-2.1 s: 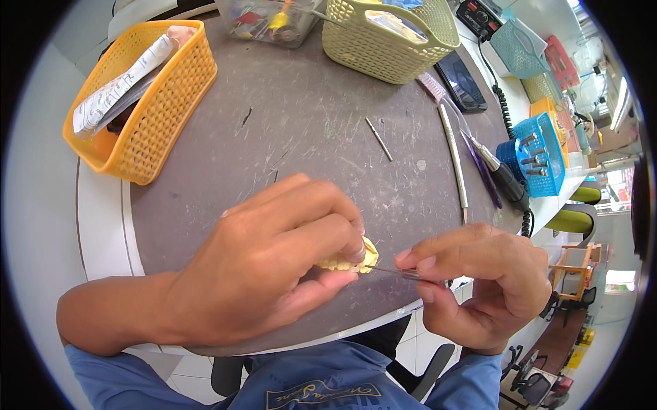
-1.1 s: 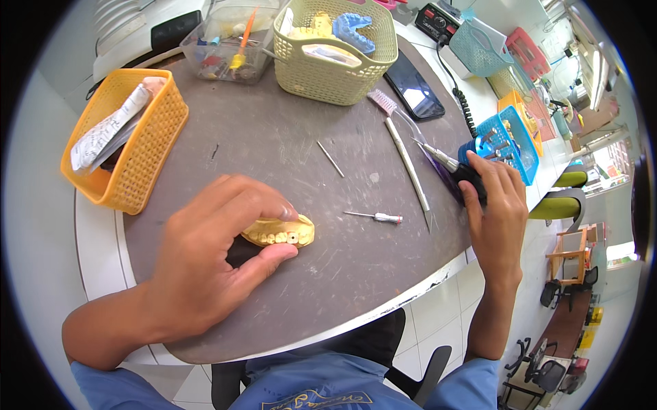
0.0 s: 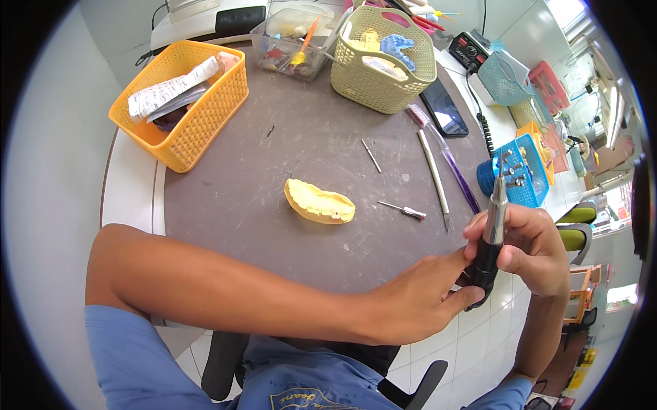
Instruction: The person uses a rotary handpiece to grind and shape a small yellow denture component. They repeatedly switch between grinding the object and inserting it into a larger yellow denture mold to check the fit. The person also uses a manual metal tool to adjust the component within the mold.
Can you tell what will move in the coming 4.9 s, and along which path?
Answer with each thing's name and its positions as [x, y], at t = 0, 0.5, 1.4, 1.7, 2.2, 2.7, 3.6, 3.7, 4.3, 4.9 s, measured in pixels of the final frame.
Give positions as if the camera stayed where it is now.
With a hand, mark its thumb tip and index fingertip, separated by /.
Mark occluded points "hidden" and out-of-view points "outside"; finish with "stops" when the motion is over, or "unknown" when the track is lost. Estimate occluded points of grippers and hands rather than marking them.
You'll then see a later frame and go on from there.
black and silver rotary handpiece: [490, 246] [458, 231] [458, 259] [458, 255] [458, 256] [460, 257] [458, 255] [458, 255] [457, 239] [461, 352]
thin metal bur with fine tip: [372, 156] [372, 156] [373, 152] [434, 135] [443, 159] [445, 185] [437, 179] [435, 185] [437, 182] [388, 407]
thin metal bur: [501, 166] [444, 150] [354, 174] stops
left hand: [479, 293]/[478, 277] [472, 272]/[463, 251] [470, 301]/[466, 282] [469, 299]/[465, 284] [471, 297]/[465, 280] [470, 302]/[465, 286] [470, 297]/[464, 283] [471, 297]/[465, 284] [470, 283]/[461, 271] [458, 334]/[486, 315]
right hand: [496, 257]/[472, 231] [449, 150]/[443, 152] [393, 154]/[387, 137] [435, 135]/[432, 131] [440, 157]/[440, 144] [440, 169]/[431, 150] [434, 171]/[420, 150] [445, 160]/[431, 142] [449, 252]/[464, 240] [496, 365]/[376, 354]

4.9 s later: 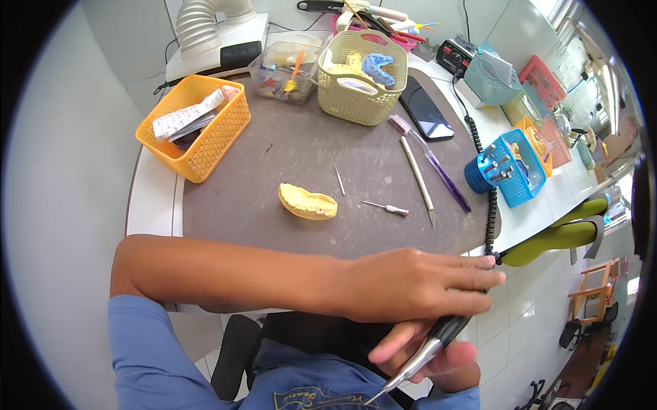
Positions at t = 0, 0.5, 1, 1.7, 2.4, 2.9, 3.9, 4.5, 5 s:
yellow dental mold: [307, 203] [307, 203] [327, 232] [330, 236] [333, 195] stops
black and silver rotary handpiece: [439, 336] [437, 270] [387, 264] [385, 264] [427, 255] [420, 288] [411, 289] stops
small yellowish tooth crown: [319, 211] [319, 211] [332, 234] [329, 239] [326, 233] [327, 233] [326, 241] [326, 239] [321, 238]
thin metal bur with fine tip: [374, 398] [377, 195] [369, 185] [370, 187] [354, 216] [341, 240] [334, 244] [331, 243] [329, 241]
left hand: [445, 325]/[475, 306] [310, 233]/[328, 174] [326, 249]/[324, 224] [318, 252]/[327, 229] [314, 244]/[316, 227] [320, 244]/[324, 230] [319, 257]/[320, 239] [319, 253]/[313, 235] [315, 251]/[307, 233]
right hand: [483, 354]/[358, 339] [370, 267]/[379, 243] [340, 254]/[355, 228] [334, 254]/[355, 231] [364, 230]/[382, 198] [345, 268]/[358, 244] [339, 269]/[352, 248] stops

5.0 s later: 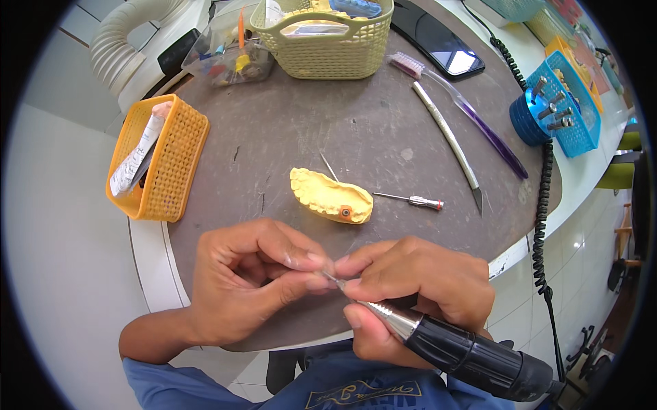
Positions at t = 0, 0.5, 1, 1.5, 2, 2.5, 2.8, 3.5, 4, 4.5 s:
black and silver rotary handpiece: [443, 343] [450, 345] [456, 339] [457, 342] [450, 344] [453, 345] [447, 347] [452, 341] stops
small yellowish tooth crown: [320, 273] [321, 274] [314, 258] [325, 271] [331, 278] [326, 279] [321, 277] [324, 280] [326, 275] [328, 281]
thin metal bur with fine tip: [331, 278] [332, 278] [342, 269] [338, 278] [338, 280] [335, 283] [331, 283] [334, 284] stops
left hand: [320, 283]/[302, 267] [315, 282]/[300, 265] [315, 265]/[301, 242] [317, 283]/[321, 265] [323, 287]/[322, 273] [318, 290]/[311, 278] [315, 292]/[306, 277] [315, 292]/[310, 279] [315, 288]/[313, 266] [321, 291]/[321, 269]
right hand: [346, 309]/[356, 288] [350, 311]/[359, 291] [352, 317]/[378, 286] [347, 311]/[369, 290] [344, 305]/[358, 285] [344, 307]/[356, 291] [343, 312]/[357, 294] [345, 310]/[361, 293] [350, 309]/[370, 293] [345, 310]/[358, 291]

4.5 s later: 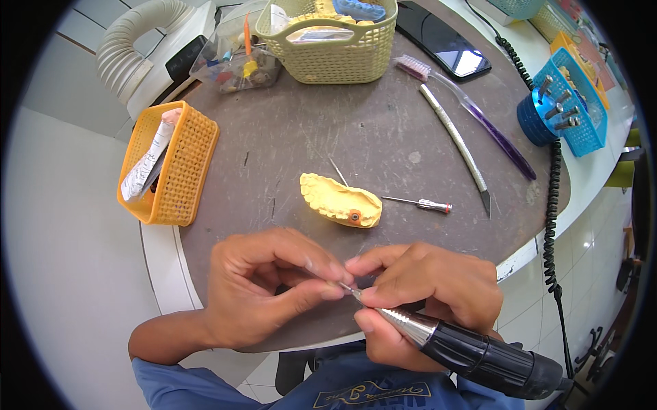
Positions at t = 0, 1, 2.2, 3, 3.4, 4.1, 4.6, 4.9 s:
left hand: [331, 292]/[330, 271] [331, 297]/[330, 280] [331, 303]/[328, 285] [334, 302]/[334, 287] [337, 299]/[338, 283] [331, 298]/[330, 281] [328, 299]/[323, 283] [328, 297]/[325, 284]
right hand: [353, 311]/[366, 293] [355, 317]/[371, 302] [356, 323]/[370, 306] [356, 323]/[370, 306] [359, 321]/[373, 305] [356, 321]/[366, 307] stops

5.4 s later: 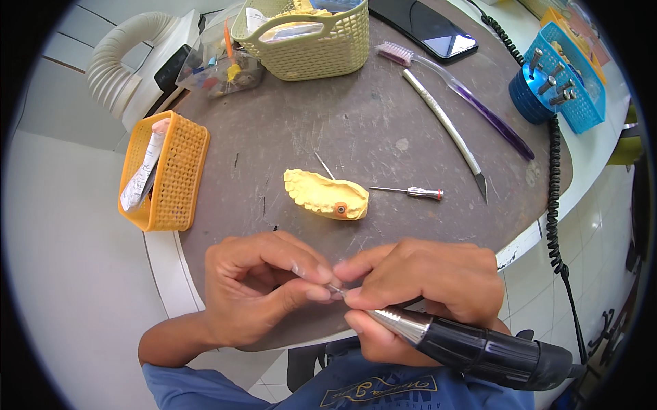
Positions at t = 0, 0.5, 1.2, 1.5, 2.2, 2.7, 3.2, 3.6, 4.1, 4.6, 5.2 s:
black and silver rotary handpiece: [454, 342] [470, 343] [448, 345] [447, 343] [443, 355] [443, 348] [447, 350] [447, 351] [562, 342] [592, 226] [529, 197]
small yellowish tooth crown: [327, 285] [327, 278] [331, 285] [329, 287] [327, 289] [326, 289] [329, 292] [327, 288] [304, 241] [293, 227] [279, 211]
thin metal bur with fine tip: [336, 289] [346, 290] [338, 289] [334, 289] [333, 293] [331, 293] [334, 296] [333, 292] [438, 312] [542, 321] [476, 249]
left hand: [322, 291]/[317, 277] [317, 288]/[312, 268] [323, 292]/[321, 276] [321, 294]/[319, 278] [321, 295]/[316, 280] [319, 294]/[314, 280] [321, 296]/[320, 283] [319, 293]/[317, 276] [300, 246]/[302, 233] [292, 224]/[305, 223] [273, 207]/[277, 197]
right hand: [350, 313]/[357, 295] [355, 315]/[367, 296] [349, 313]/[356, 296] [351, 314]/[357, 297] [349, 320]/[354, 305] [346, 317]/[352, 298] [345, 318]/[352, 298] [349, 319]/[354, 299] [490, 304]/[490, 288] [557, 232]/[582, 175] [532, 198]/[515, 163]

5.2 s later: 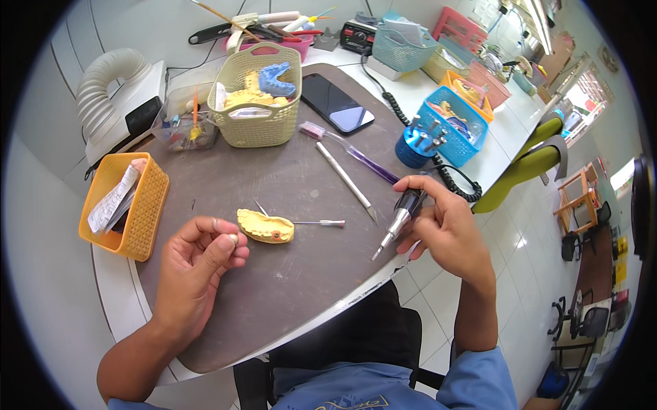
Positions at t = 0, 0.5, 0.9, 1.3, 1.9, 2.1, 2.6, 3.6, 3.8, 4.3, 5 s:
black and silver rotary handpiece: [407, 210] [379, 186] [360, 170] [359, 176] [359, 177] [361, 179] [341, 178] [341, 178] [341, 178] [341, 178] [365, 179]
small yellowish tooth crown: [233, 239] [243, 243] [250, 246] [251, 247] [259, 255] [262, 259] [269, 266] [273, 272] stops
thin metal bur with fine tip: [377, 254] [318, 202] [299, 158] [299, 166] [301, 166] [302, 170] [290, 174] [290, 174] [290, 174] [290, 174] [316, 174]
left hand: [230, 235]/[230, 230] [243, 248]/[233, 239] [253, 260]/[241, 239] [257, 263]/[244, 239] [261, 267]/[254, 251] [264, 272]/[260, 262] [268, 276]/[259, 237] [274, 283]/[258, 236] [273, 283]/[260, 240] [273, 282]/[263, 266] [269, 280]/[273, 264]
right hand: [416, 216]/[399, 195] [381, 200]/[384, 172] [365, 185]/[369, 159] [363, 188]/[367, 160] [365, 192]/[368, 162] [366, 195]/[368, 162] [354, 220]/[348, 198] [290, 278]/[286, 266] [286, 277]/[285, 267] [271, 272]/[276, 275] [375, 190]/[370, 162]

